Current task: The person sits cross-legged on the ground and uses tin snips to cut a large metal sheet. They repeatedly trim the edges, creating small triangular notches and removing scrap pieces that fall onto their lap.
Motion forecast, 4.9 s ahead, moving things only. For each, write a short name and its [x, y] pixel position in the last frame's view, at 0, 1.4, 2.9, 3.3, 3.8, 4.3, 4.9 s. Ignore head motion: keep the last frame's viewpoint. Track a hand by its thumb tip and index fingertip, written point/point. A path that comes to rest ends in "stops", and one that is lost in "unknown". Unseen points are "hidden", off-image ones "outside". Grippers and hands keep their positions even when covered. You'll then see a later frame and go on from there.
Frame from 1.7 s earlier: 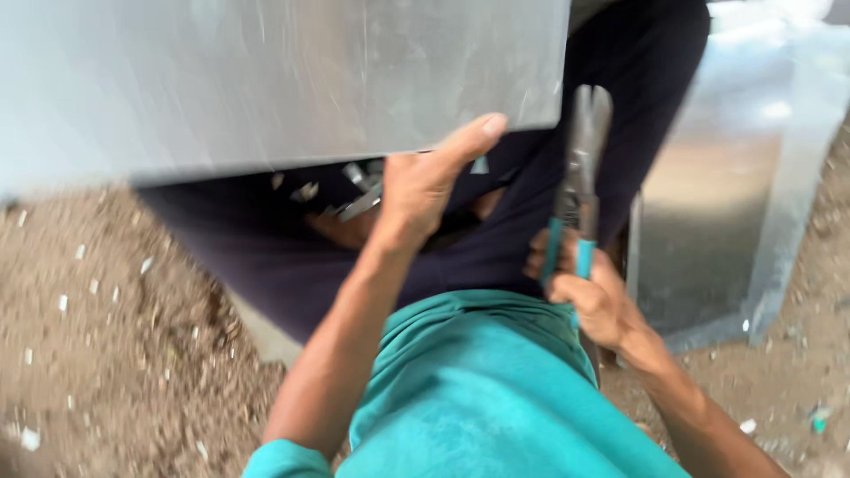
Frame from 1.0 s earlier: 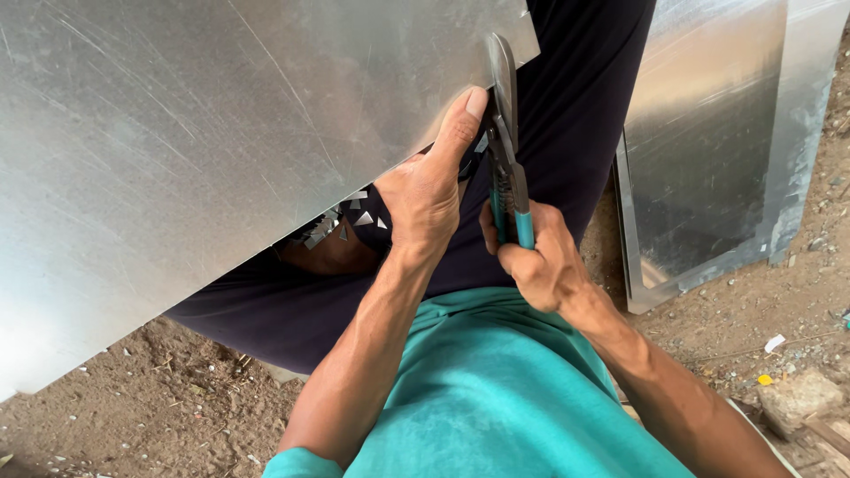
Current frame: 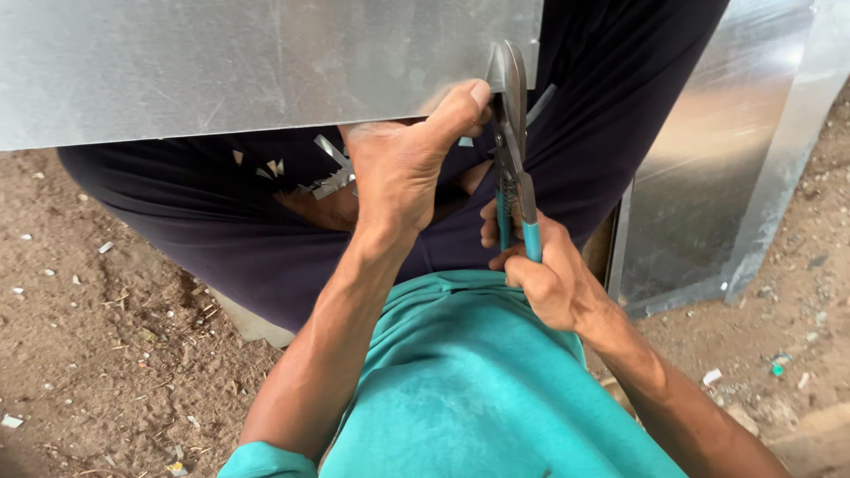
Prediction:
tin snips with teal handles: [514, 157] [532, 164] [533, 278] [556, 202] [545, 141] [517, 184] [410, 206]
large metal sheet: [266, 64] [331, 45] outside [810, 142] [748, 141] stops
large metal sheet: hidden hidden outside outside outside outside [224, 43]
left hand: [480, 90]/[471, 84] [357, 188]/[325, 142] [365, 46]/outside [751, 237]/[761, 184] [695, 221]/[687, 190] [189, 86]/[103, 57] [246, 205]/[247, 168]
right hand: [518, 268]/[489, 225] [589, 250]/[552, 203] [535, 320]/[512, 313] [535, 290]/[522, 278] [519, 259]/[504, 254] [525, 254]/[508, 247] [451, 291]/[426, 254]

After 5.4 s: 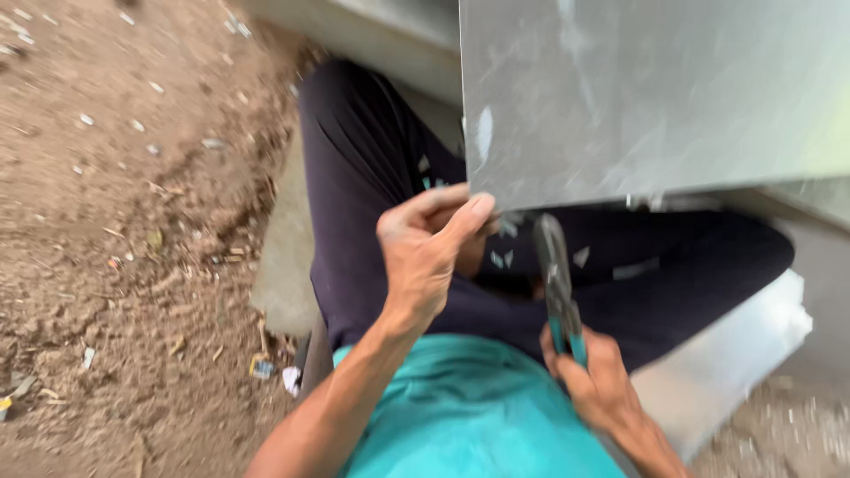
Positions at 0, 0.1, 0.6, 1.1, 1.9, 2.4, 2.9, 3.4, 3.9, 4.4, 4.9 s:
tin snips with teal handles: [559, 295] [558, 306] [561, 242] [581, 275] [603, 292] [595, 272] [618, 307] [633, 293] [576, 324] [584, 248] [594, 249]
large metal sheet: [657, 93] [658, 94] [614, 129] [619, 139] [700, 163] [698, 179] [622, 119] [623, 117] [610, 141] [597, 139] [591, 140]
left hand: [484, 199]/[484, 186] [469, 195]/[468, 181] [461, 197]/[426, 179] [512, 86]/[489, 123] [573, 182]/[577, 171] [581, 172]/[568, 180] [628, 174]/[601, 206] [672, 220]/[665, 213] [595, 160]/[584, 163] [558, 196]/[541, 139] [557, 198]/[540, 143]
right hand: [560, 363]/[547, 345] [568, 364]/[554, 343] [609, 326]/[573, 284] [628, 328]/[625, 325] [610, 361]/[587, 331] [609, 330]/[599, 325] [597, 360]/[584, 330] [603, 346]/[587, 332] [581, 383]/[567, 371] [612, 329]/[573, 270] [616, 312]/[599, 301]

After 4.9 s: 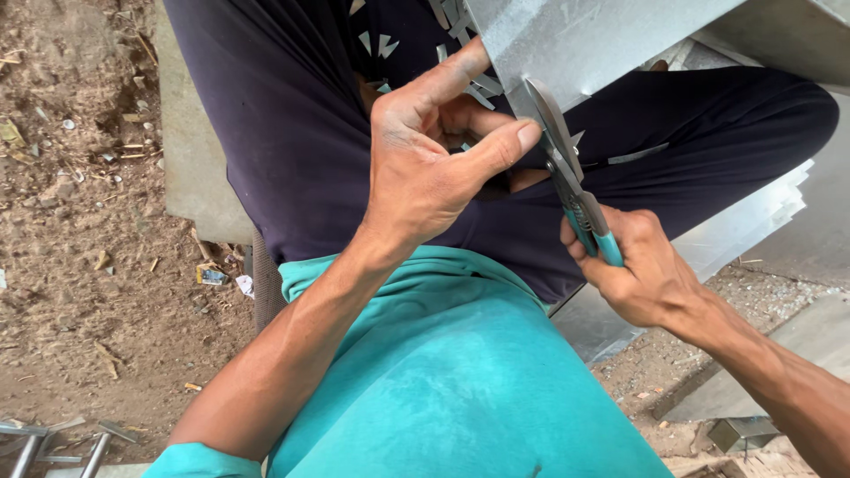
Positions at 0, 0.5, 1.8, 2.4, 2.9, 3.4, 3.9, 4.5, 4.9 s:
tin snips with teal handles: [568, 179] [571, 224] [614, 201] [585, 237] [584, 230] [585, 236] [529, 181] [540, 179] [576, 216]
large metal sheet: [584, 37] [608, 31] outside outside outside outside [660, 26] [650, 45] [499, 18]
left hand: [525, 132]/[502, 38] [522, 146]/[488, 110] [679, 139]/[666, 125] [705, 154]/[681, 144] [623, 77]/[597, 77] outside [488, 96]/[489, 81] outside/[465, 54] [583, 116]/[576, 111]
right hand: [589, 260]/[570, 244] [582, 292]/[574, 287] [567, 264]/[556, 247] [559, 293]/[551, 284] [556, 287]/[548, 278] [550, 301]/[535, 285] [523, 282]/[504, 243] [543, 264]/[534, 259] [546, 293]/[530, 238]

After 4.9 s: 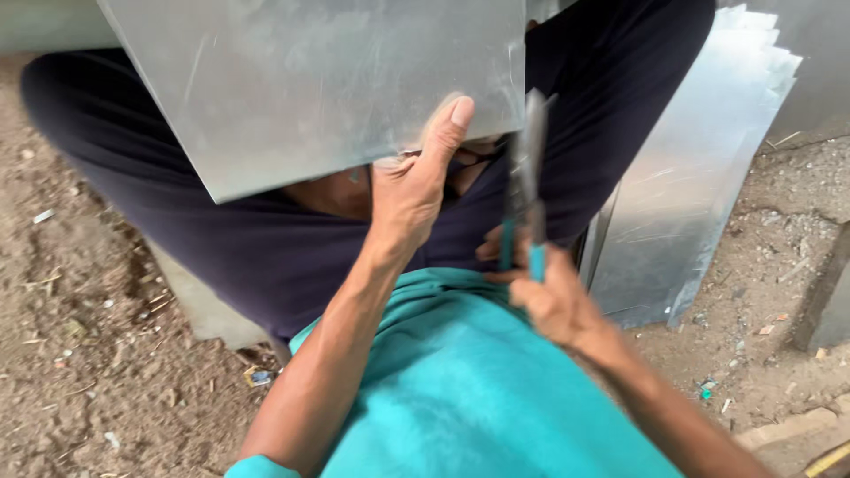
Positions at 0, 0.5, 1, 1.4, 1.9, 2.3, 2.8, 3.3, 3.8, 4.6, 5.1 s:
tin snips with teal handles: [526, 197] [516, 184] [524, 175] [513, 165] [555, 174] [480, 143] [501, 118] [479, 161] [511, 170] [593, 186] [544, 179]
large metal sheet: [332, 73] [334, 91] [353, 87] [321, 85] [335, 57] [326, 56] [322, 68] [350, 69] [352, 69] [352, 43] [395, 46]
left hand: [454, 115]/[458, 108] [474, 111]/[475, 98] [479, 124]/[480, 104] [449, 120]/[450, 110] [391, 128]/[369, 110] [324, 172]/[267, 113] [327, 175]/[272, 119] [368, 139]/[335, 107] [374, 146]/[341, 106] [421, 116]/[430, 118] [520, 106]/[522, 101]
right hand: [519, 285]/[494, 233] [501, 275]/[480, 223] [499, 260]/[483, 237] [493, 233]/[488, 226] [567, 249]/[552, 241] [544, 225]/[501, 183] [565, 194]/[554, 173] [513, 255]/[486, 205] [549, 250]/[533, 241] [572, 274]/[553, 245] [527, 267]/[508, 230]

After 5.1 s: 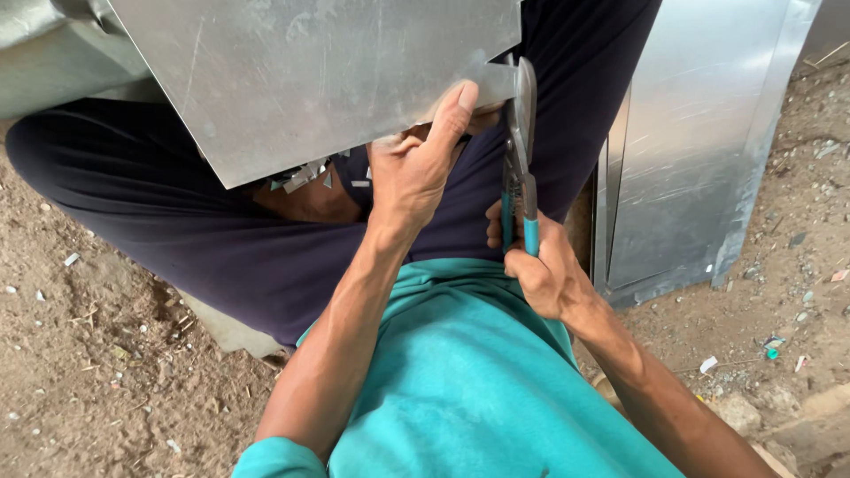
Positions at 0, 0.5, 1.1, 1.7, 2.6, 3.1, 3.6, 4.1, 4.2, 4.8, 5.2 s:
tin snips with teal handles: [521, 162] [517, 179] [529, 189] [415, 220] [463, 234] [461, 215] [479, 213] [486, 211] [477, 221] [435, 216] [382, 174]
large metal sheet: [325, 66] [353, 77] [370, 84] [459, 68] outside [760, 232] [791, 204] [684, 89] stops
left hand: [467, 96]/[473, 89] [474, 102]/[473, 87] [332, 128]/[325, 113] [313, 205]/[275, 196] unknown
right hand: [518, 258]/[496, 221] [518, 269]/[498, 239] [530, 281]/[510, 259] [465, 298]/[446, 274] [496, 317]/[495, 299] [502, 290]/[494, 286] [507, 282]/[495, 283] [505, 274]/[489, 275] [498, 271]/[484, 273] [490, 281]/[464, 259] [469, 248]/[428, 204]

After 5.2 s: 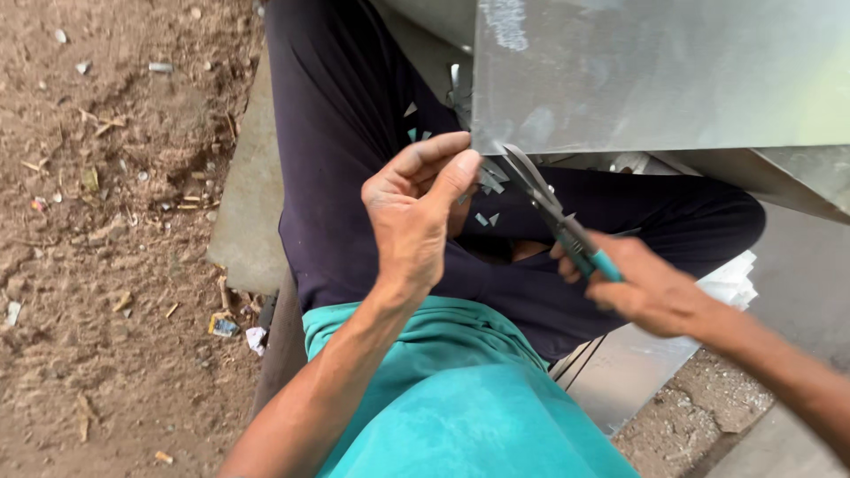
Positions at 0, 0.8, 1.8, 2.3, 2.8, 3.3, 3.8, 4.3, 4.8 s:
tin snips with teal handles: [555, 215] [587, 269] [576, 218] [592, 243] [606, 241] [600, 242] [566, 207] [559, 191] [547, 212]
large metal sheet: [664, 73] hidden [623, 155] [583, 144] [450, 64] [455, 77] [556, 106] [564, 117] [539, 127]
right hand: [596, 295]/[559, 254] [601, 326]/[601, 323] [590, 285]/[575, 271] [602, 305]/[583, 285] [581, 295]/[567, 272] [569, 306]/[556, 297] [591, 291]/[551, 236] [582, 271]/[548, 230] [577, 274]/[567, 266]

